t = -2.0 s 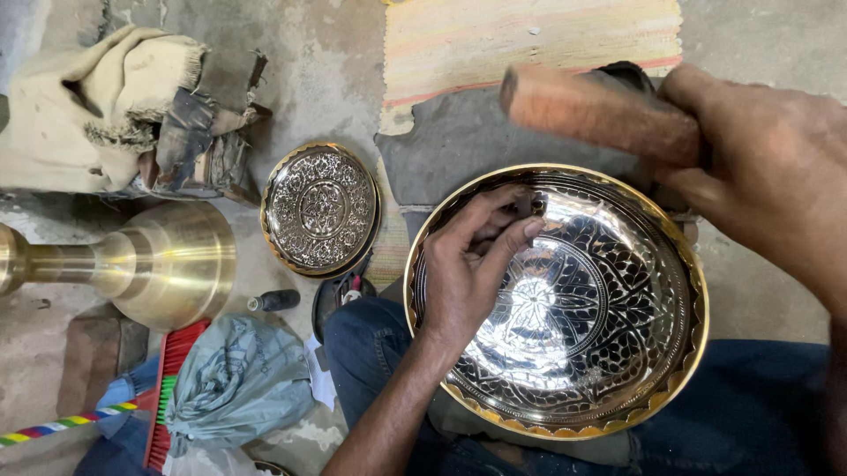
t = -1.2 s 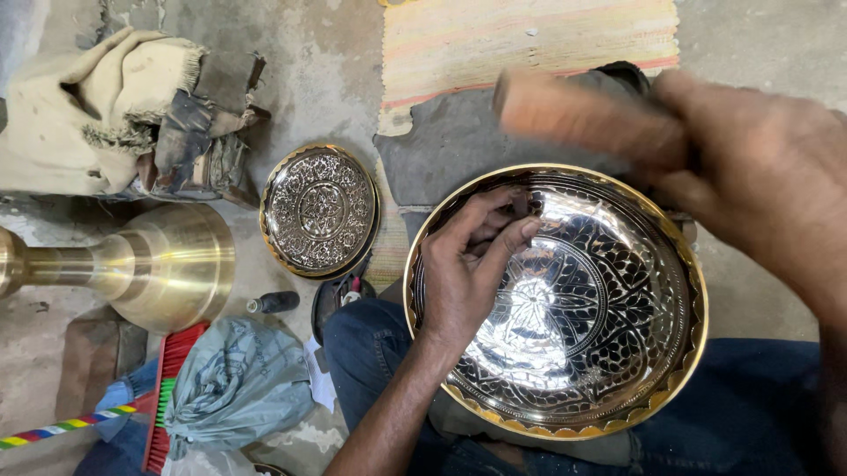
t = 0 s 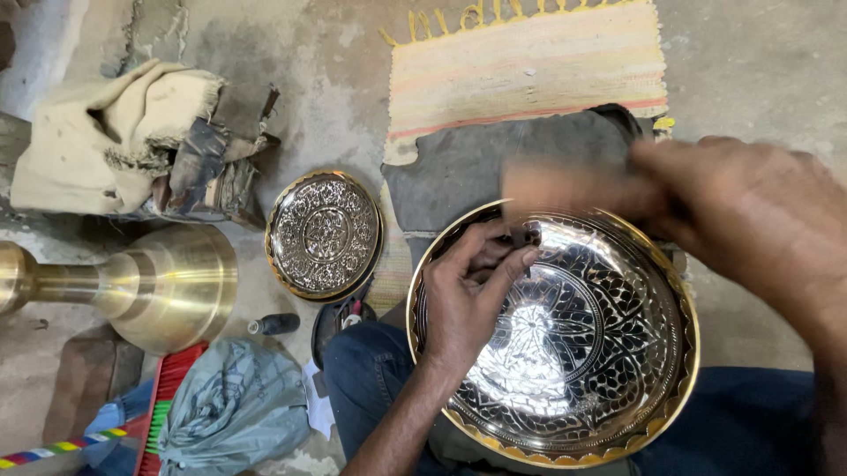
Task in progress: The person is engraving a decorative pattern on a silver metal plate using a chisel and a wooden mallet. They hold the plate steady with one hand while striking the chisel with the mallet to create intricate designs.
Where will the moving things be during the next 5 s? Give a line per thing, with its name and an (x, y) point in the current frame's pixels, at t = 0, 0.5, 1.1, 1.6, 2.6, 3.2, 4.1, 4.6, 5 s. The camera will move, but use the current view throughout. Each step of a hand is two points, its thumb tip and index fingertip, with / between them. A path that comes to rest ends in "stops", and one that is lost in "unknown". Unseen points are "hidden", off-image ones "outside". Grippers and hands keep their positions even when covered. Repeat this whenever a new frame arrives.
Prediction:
wooden stick mallet: (596, 192) (593, 189) (584, 186) (578, 190) (583, 188) (677, 194) (805, 186) (704, 208) (688, 232)
small metal chisel: (521, 238) (518, 237) (517, 234) (517, 239) (500, 236) (426, 289) (567, 228) (581, 233) (589, 237)
left hand: (530, 257)/(515, 228) (527, 256)/(515, 229) (523, 252)/(512, 225) (526, 256)/(510, 233) (511, 255)/(495, 232) (451, 290)/(432, 267) (576, 254)/(572, 212) (577, 255)/(585, 211) (581, 261)/(593, 218)
right hand: (647, 219)/(656, 184) (651, 215)/(660, 185) (647, 219)/(649, 170) (623, 220)/(634, 187) (632, 212)/(634, 156) (688, 265)/(700, 216) (734, 255)/(804, 212) (722, 256)/(744, 205) (719, 273)/(740, 238)

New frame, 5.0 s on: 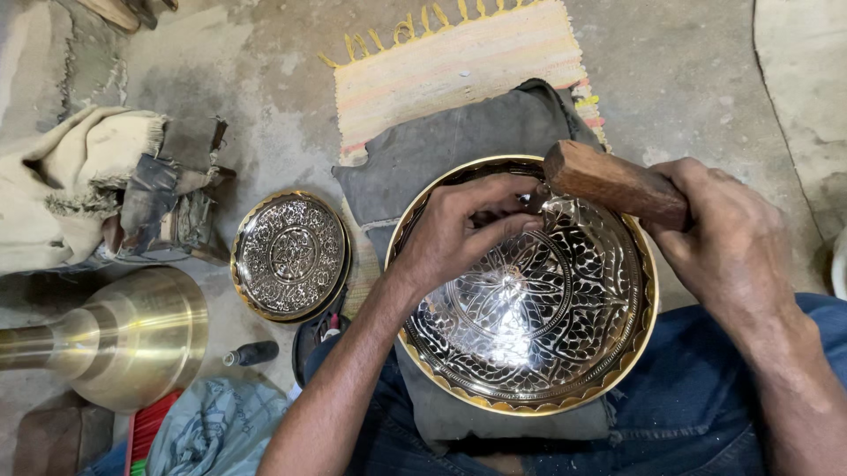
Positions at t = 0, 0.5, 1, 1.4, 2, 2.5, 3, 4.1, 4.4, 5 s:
wooden stick mallet: (622, 185) (625, 197) (669, 172) (644, 195) (669, 164) (629, 200) (647, 189) (630, 186) stops
right hand: (655, 218)/(665, 181) (661, 214)/(676, 190) (681, 211)/(700, 179) (677, 211)/(688, 187) (676, 189)/(707, 169) (667, 221)/(683, 184) (685, 228)/(688, 199) (684, 228)/(681, 191) (685, 227)/(687, 196) (677, 219)/(677, 186)

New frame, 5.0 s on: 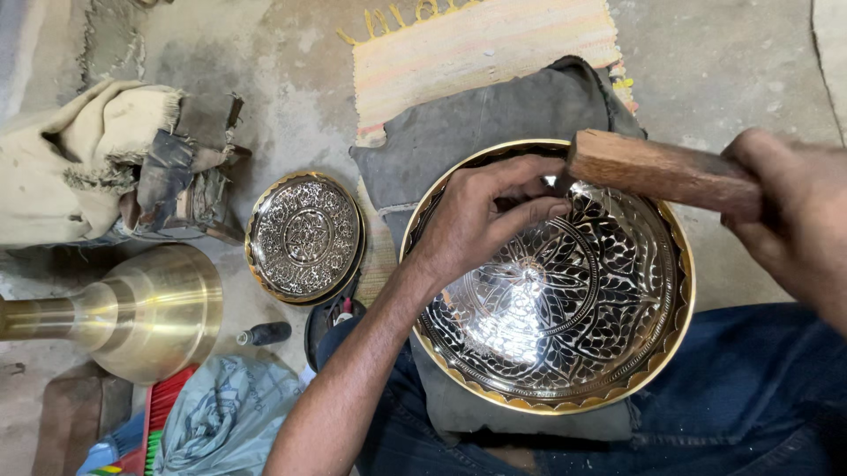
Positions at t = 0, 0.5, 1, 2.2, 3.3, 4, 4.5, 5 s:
wooden stick mallet: (671, 173) (672, 162) (679, 156) (662, 165) (653, 154) (649, 145) (650, 118) (647, 155)
small metal chisel: (562, 185) (563, 181) (563, 179) (555, 179) (547, 181) (542, 174) stops
left hand: (561, 213)/(562, 165) (558, 211)/(560, 167) (559, 209)/(560, 160) (555, 202)/(554, 159) (546, 204)/(540, 164) stops
right hand: (716, 212)/(720, 176) (717, 212)/(730, 180) (712, 201)/(726, 169) (721, 214)/(721, 168) (699, 185)/(703, 142) (716, 176)/(724, 143) (694, 166)/(714, 127) (717, 193)/(718, 149)

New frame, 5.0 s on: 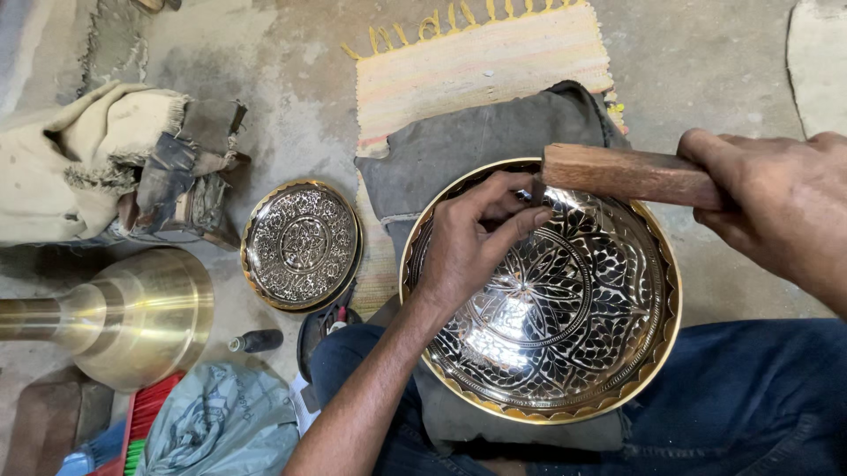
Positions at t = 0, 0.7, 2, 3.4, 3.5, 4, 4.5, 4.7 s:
wooden stick mallet: (638, 176) (633, 139) (618, 162) (590, 121) (594, 163) (586, 167) stops
small metal chisel: (537, 192) (536, 190) (528, 194) (516, 191) (517, 198) (516, 204) (511, 206) (509, 205)
left hand: (542, 213)/(533, 178) (541, 214)/(533, 181) (535, 213)/(524, 181) (527, 214)/(515, 187) (527, 213)/(512, 190) (528, 216)/(514, 193) (521, 218)/(510, 197) (519, 217)/(510, 193)
right hand: (703, 214)/(704, 172) (681, 198)/(696, 151) (677, 191)/(673, 153) (644, 165)/(651, 135) (652, 179)/(652, 143) (631, 178)/(632, 135) (623, 180)/(631, 139) (638, 179)/(642, 141)

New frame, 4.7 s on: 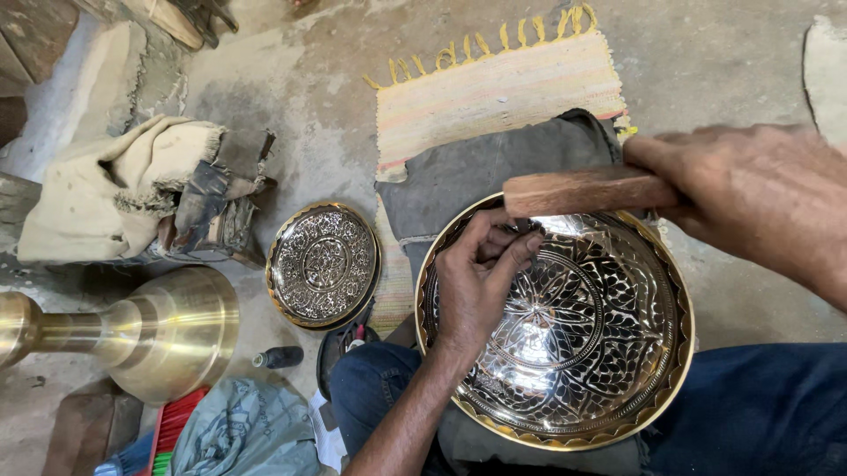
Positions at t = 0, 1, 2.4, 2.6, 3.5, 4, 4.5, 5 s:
wooden stick mallet: (596, 192) (593, 182) (615, 174) (620, 185) (629, 210) (632, 179) (604, 194) (642, 186)
small metal chisel: (523, 226) (524, 225) (545, 230) (542, 222) (548, 233) (529, 226) (526, 224) (436, 363)
left hand: (533, 238)/(523, 215) (534, 241)/(523, 221) (549, 250)/(539, 216) (549, 247)/(542, 212) (551, 251)/(541, 215) (537, 246)/(523, 214) (538, 242)/(520, 214) (463, 354)/(445, 338)
right hand: (651, 201)/(653, 165) (642, 198)/(641, 157) (657, 202)/(655, 156) (669, 206)/(669, 170) (684, 230)/(694, 203) (680, 207)/(679, 171) (656, 209)/(669, 175) (655, 247)/(658, 213)

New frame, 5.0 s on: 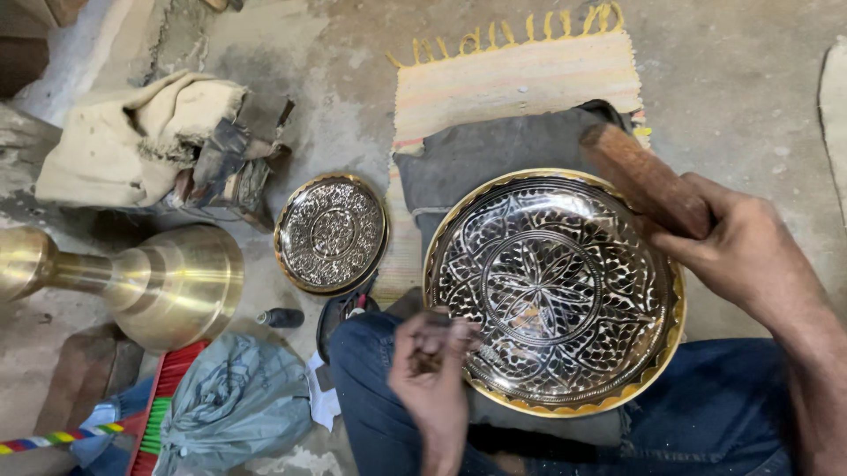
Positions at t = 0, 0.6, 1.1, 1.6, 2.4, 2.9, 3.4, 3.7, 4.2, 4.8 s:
wooden stick mallet: (648, 181) (702, 302) (743, 162) (675, 166) (701, 171) (657, 206) (665, 194) (698, 165) (680, 178) (657, 202)
small metal chisel: (435, 328) (467, 217) (549, 207) (569, 211) (576, 212) (575, 217) (584, 216) (582, 213) stops
left hand: (462, 322)/(446, 306) (484, 228)/(472, 203) (556, 227)/(551, 190) (567, 227)/(578, 191) (570, 234)/(583, 198) (579, 238)/(593, 204) (578, 237)/(591, 203) (574, 235)/(584, 198) stops
right hand: (653, 240)/(660, 209) (658, 335)/(680, 306) (705, 222)/(760, 204) (688, 202)/(708, 164) (689, 203)/(715, 179) (701, 215)/(702, 188) (699, 211)/(716, 189) (685, 215)/(709, 197) (695, 208)/(725, 187) (699, 224)/(712, 198)

